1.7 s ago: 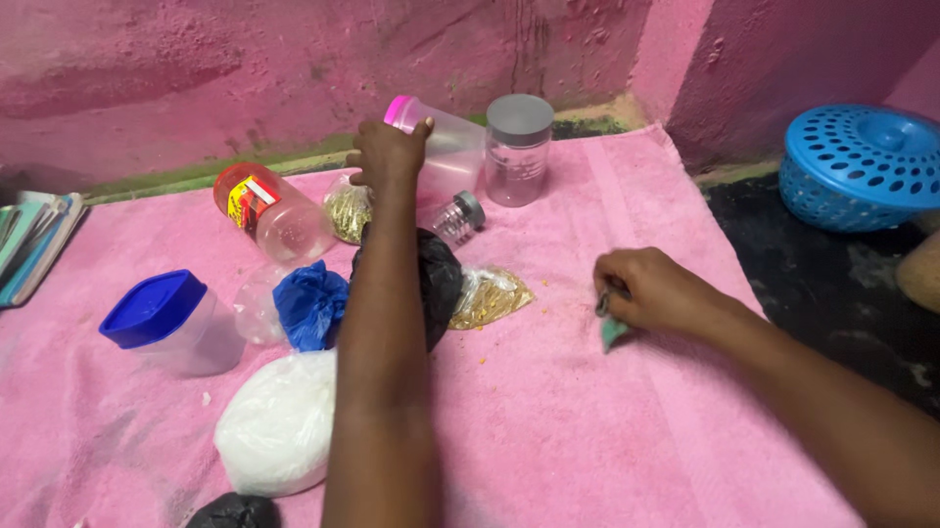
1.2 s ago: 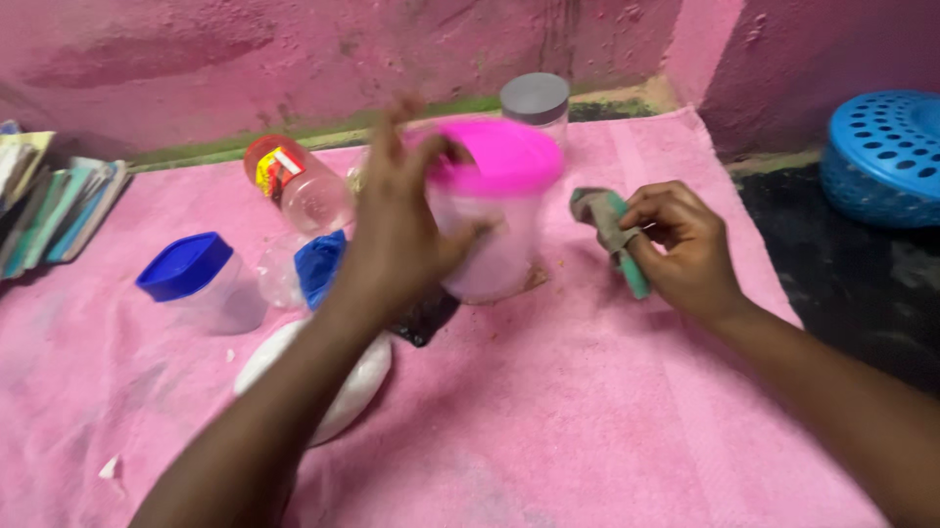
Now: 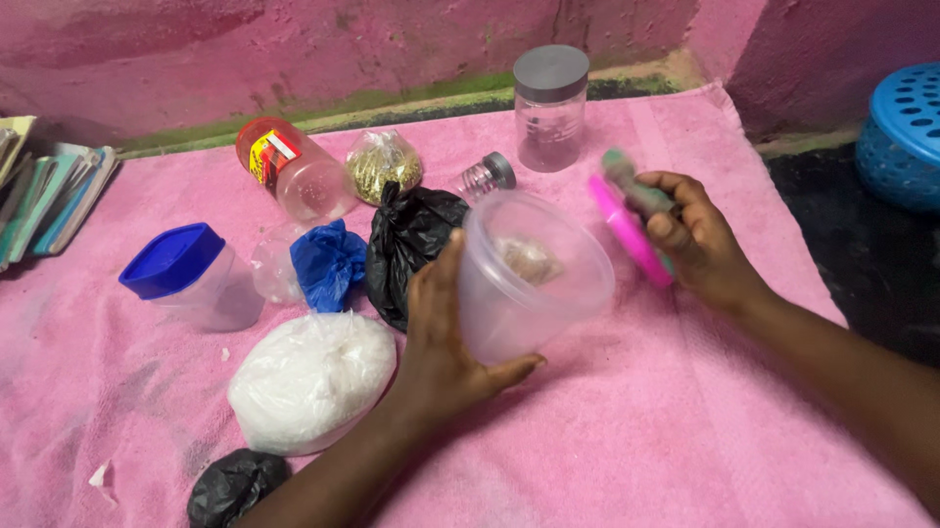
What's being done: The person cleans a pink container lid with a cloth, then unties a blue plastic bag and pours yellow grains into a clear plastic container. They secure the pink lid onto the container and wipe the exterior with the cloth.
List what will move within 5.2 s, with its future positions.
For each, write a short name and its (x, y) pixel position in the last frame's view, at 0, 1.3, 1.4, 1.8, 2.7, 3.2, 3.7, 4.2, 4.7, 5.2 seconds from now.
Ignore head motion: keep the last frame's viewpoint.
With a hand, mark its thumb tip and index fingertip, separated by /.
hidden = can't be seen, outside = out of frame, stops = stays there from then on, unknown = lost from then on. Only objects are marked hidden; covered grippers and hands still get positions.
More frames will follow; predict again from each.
clear round plastic container: (529, 279) (587, 339) (590, 343) (586, 354) (571, 318) (593, 333) (583, 304) (605, 319) (600, 312) (584, 333)
pink round lid: (629, 232) (621, 291) stops
green-grey cloth: (637, 195) (551, 335) (548, 349) (547, 356) (531, 326) (546, 345) (537, 324) (540, 313) (568, 320) (538, 348)
left hand: (534, 366)/(458, 236) (560, 407)/(516, 265) (561, 417)/(517, 266) (555, 429)/(514, 267) (544, 390)/(463, 255) (569, 412)/(503, 260) (530, 364)/(488, 246) (542, 358)/(528, 284) (556, 384)/(504, 258) (553, 405)/(506, 255)
right hand: (645, 223)/(646, 183) (566, 380)/(531, 343) (574, 384)/(537, 347) (568, 392)/(529, 368) (594, 401)/(539, 358) (625, 435)/(548, 325) (614, 399)/(544, 318) (614, 435)/(544, 345) (655, 381)/(565, 262) (637, 439)/(576, 398)

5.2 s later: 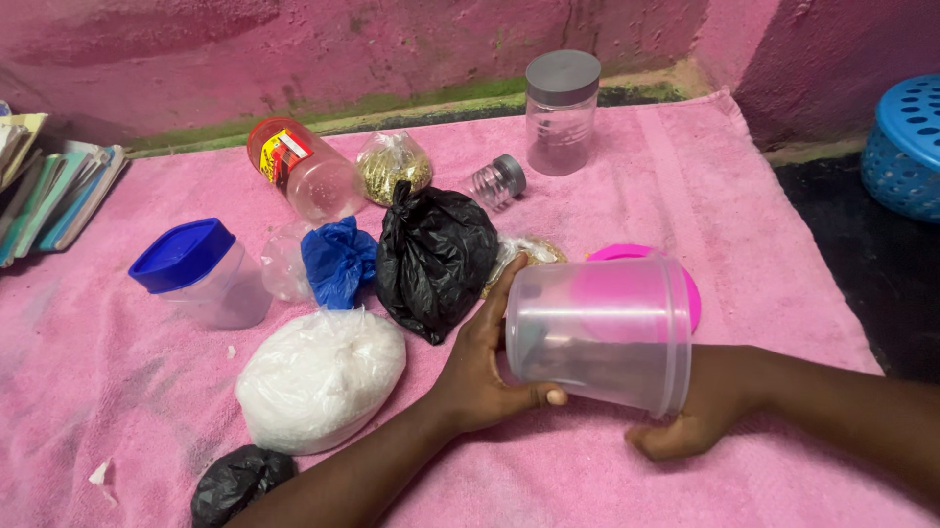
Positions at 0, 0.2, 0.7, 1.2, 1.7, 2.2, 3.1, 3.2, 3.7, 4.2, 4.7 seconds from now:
clear round plastic container: (599, 333) (590, 318) (610, 358) (592, 295) (552, 289) (606, 295) (607, 338) (613, 341) (620, 337) (614, 358) (625, 360)
green-grey cloth: (549, 349) (544, 340) (555, 356) (572, 319) (556, 307) (576, 293) (565, 326) (566, 343) (578, 331) (564, 364) (574, 344)
left hand: (568, 405)/(520, 255) (560, 391)/(513, 253) (539, 374)/(535, 274) (554, 367)/(498, 252) (496, 298)/(508, 271) (560, 370)/(500, 249) (575, 398)/(532, 262) (578, 403)/(536, 266) (575, 398)/(535, 268) (584, 417)/(533, 265) (583, 414)/(549, 274)
right hand: (650, 442)/(587, 400) (627, 418)/(565, 356) (639, 452)/(604, 432) (639, 383)/(583, 289) (633, 373)/(570, 309) (604, 349)/(576, 302) (587, 383)/(548, 339) (589, 385)/(550, 341) (594, 374)/(558, 339) (614, 398)/(565, 366) (591, 405)/(560, 367)

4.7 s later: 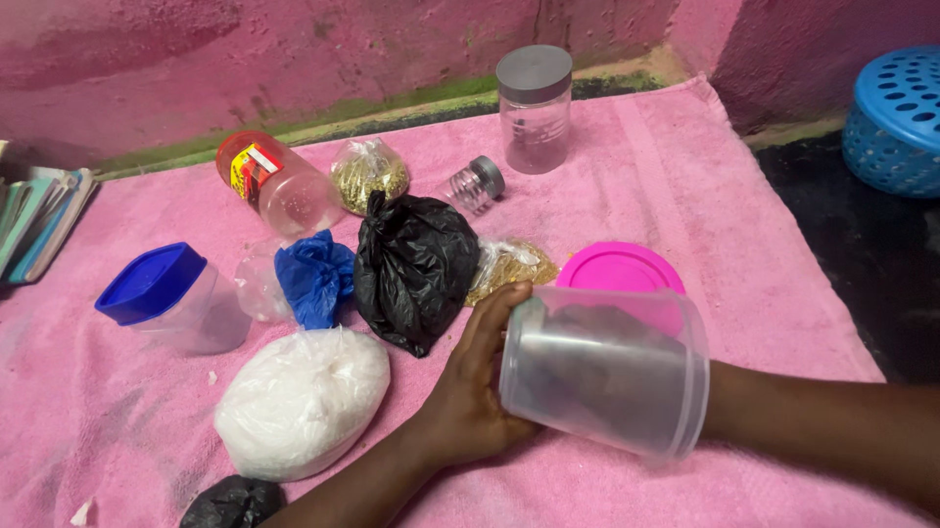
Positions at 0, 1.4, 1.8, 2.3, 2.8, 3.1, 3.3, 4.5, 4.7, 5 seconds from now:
clear round plastic container: (605, 370) (564, 323) (567, 318) (519, 280) (528, 293) (516, 289) (525, 287) (542, 278) (548, 265) (528, 274)
green-grey cloth: (555, 352) (579, 338) (593, 345) (648, 265) (580, 274) (551, 255) (545, 273) (564, 286) (633, 261) (614, 288)
left hand: (566, 426)/(523, 286) (548, 403)/(483, 266) (546, 398)/(482, 266) (528, 356)/(427, 254) (548, 384)/(453, 272) (541, 375)/(452, 273) (542, 378)/(453, 275) (542, 369)/(481, 297) (536, 358)/(483, 291) (512, 342)/(455, 259)
right hand: (575, 414)/(542, 377) (582, 379)/(561, 321) (586, 374)/(567, 345) (648, 283)/(652, 258) (577, 364)/(562, 340) (580, 331)/(564, 292) (569, 350)/(547, 323) (596, 333)/(570, 308) (647, 262)/(613, 246) (628, 283)/(590, 243)

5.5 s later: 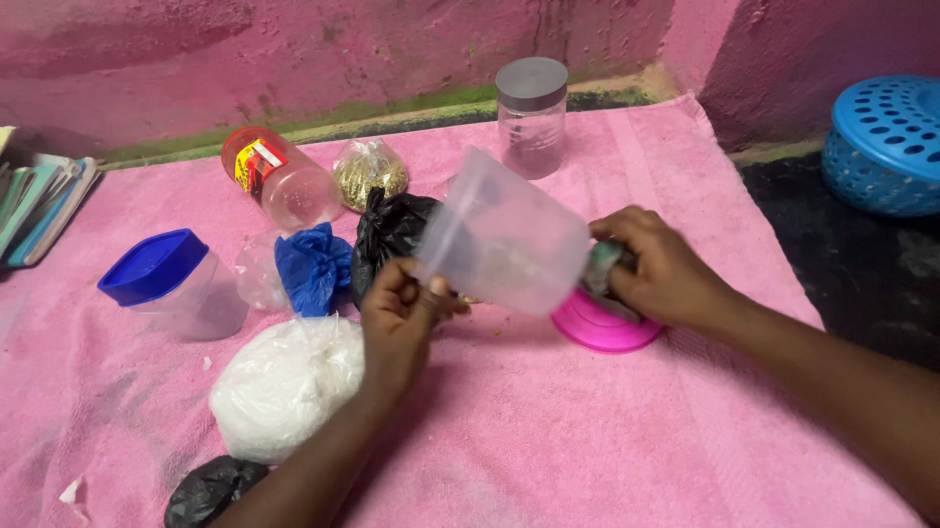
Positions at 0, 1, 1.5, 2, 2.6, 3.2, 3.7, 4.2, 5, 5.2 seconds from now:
clear round plastic container: (504, 238) (538, 261) (526, 278) (549, 297) (513, 312) (522, 299) (521, 306) (501, 301) (534, 328) (524, 335)
green-grey cloth: (605, 273) (622, 214) (546, 316) (591, 252) (547, 305) (549, 314) (564, 298) (541, 310) (583, 331) (575, 338)
left hand: (441, 281)/(438, 279) (485, 301)/(486, 308) (496, 359)/(515, 320) (502, 374)/(533, 341) (528, 390)/(548, 353) (521, 382)/(534, 343) (516, 388)/(537, 349) (517, 354)/(471, 257) (527, 404)/(475, 242) (530, 410)/(485, 250)
right hand: (603, 280)/(591, 239) (659, 236)/(634, 196) (554, 367)/(515, 341) (587, 288)/(574, 234) (566, 360)/(531, 318) (558, 424)/(517, 345) (573, 330)/(544, 273) (556, 363)/(530, 318) (590, 329)/(556, 278) (588, 354)/(545, 303)

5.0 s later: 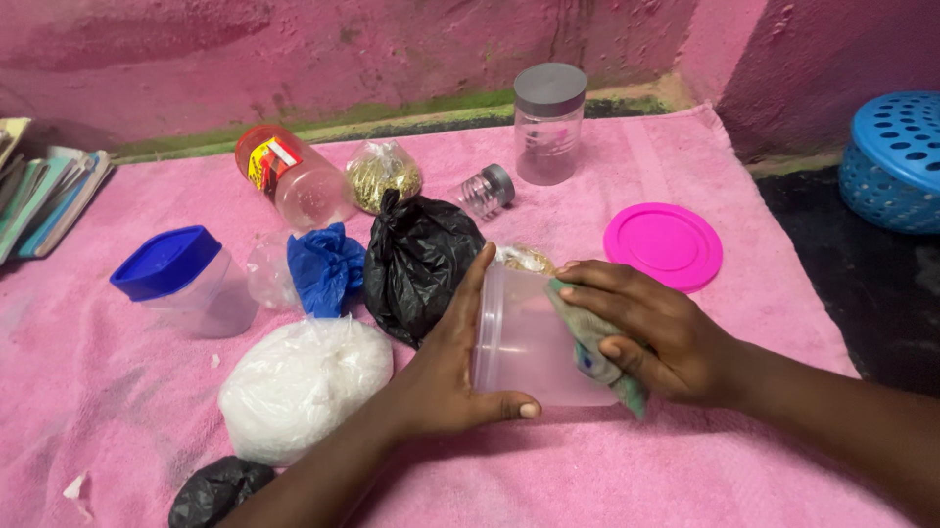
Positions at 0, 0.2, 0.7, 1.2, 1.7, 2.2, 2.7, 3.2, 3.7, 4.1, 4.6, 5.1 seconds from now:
clear round plastic container: (546, 340) (536, 347) (566, 357) (534, 360) (577, 364) (533, 328) (583, 360) (540, 354) (579, 355) (544, 346) (532, 347) (544, 350)
green-grey cloth: (596, 345) (589, 351) (617, 329) (573, 380) (631, 325) (570, 381) (637, 312) (584, 353) (627, 323) (596, 342) (578, 354) (599, 345)
left hand: (538, 417)/(487, 252) (541, 423)/(497, 261) (550, 450)/(514, 283) (566, 465)/(519, 292) (545, 448)/(511, 280) (553, 421)/(473, 256) (565, 460)/(525, 292) (562, 444)/(503, 276) (560, 450)/(518, 279) (557, 437)/(498, 267) (551, 441)/(501, 272) (553, 440)/(512, 275)
right hand: (603, 343)/(569, 290) (602, 368)/(558, 315) (611, 309)/(577, 278) (590, 421)/(551, 347) (614, 304)/(573, 281) (590, 403)/(557, 342) (617, 280)/(593, 266) (593, 408)/(555, 315) (610, 301)/(581, 266) (596, 374)/(566, 285) (588, 410)/(551, 329) (598, 364)/(571, 279)

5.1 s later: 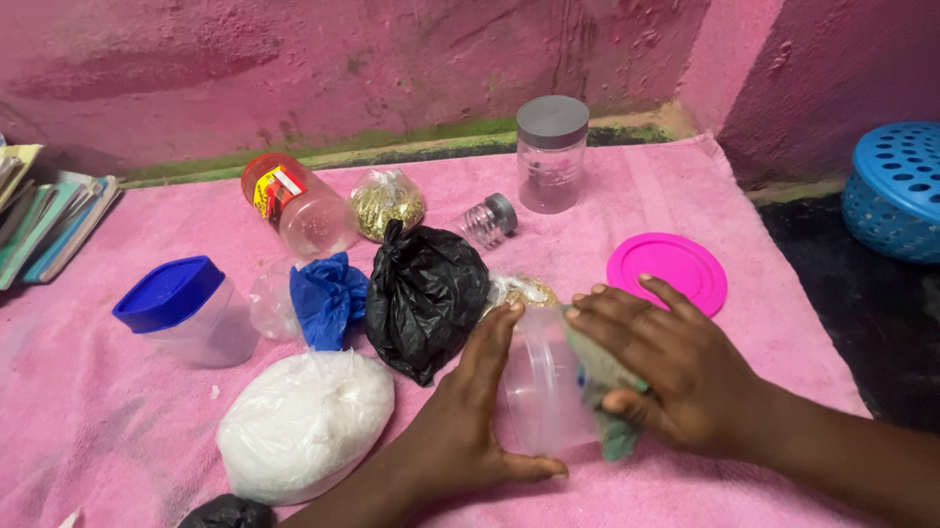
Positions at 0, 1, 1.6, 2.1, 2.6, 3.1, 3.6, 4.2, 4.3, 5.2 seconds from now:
clear round plastic container: (549, 384) (560, 389) (560, 408) (544, 409) (568, 397) (550, 415) (574, 396) (547, 400) (560, 403) (538, 369)
green-grey cloth: (605, 381) (617, 382) (611, 395) (592, 395) (628, 376) (606, 405) (631, 370) (601, 402) (627, 402) (589, 366)
left hand: (558, 478)/(517, 307) (548, 477)/(535, 335) (542, 465)/(505, 307) (574, 497)/(512, 321) (559, 502)/(522, 321) (559, 504)/(497, 306) (555, 481)/(555, 348) (542, 487)/(507, 312) (539, 489)/(526, 326) (540, 449)/(505, 299)
right hand: (605, 402)/(577, 312) (608, 390)/(582, 312) (616, 423)/(574, 346) (612, 469)/(569, 397) (620, 354)/(589, 304) (611, 469)/(571, 371) (614, 356)/(587, 300) (619, 433)/(568, 341) (621, 376)/(575, 318) (613, 467)/(563, 345)

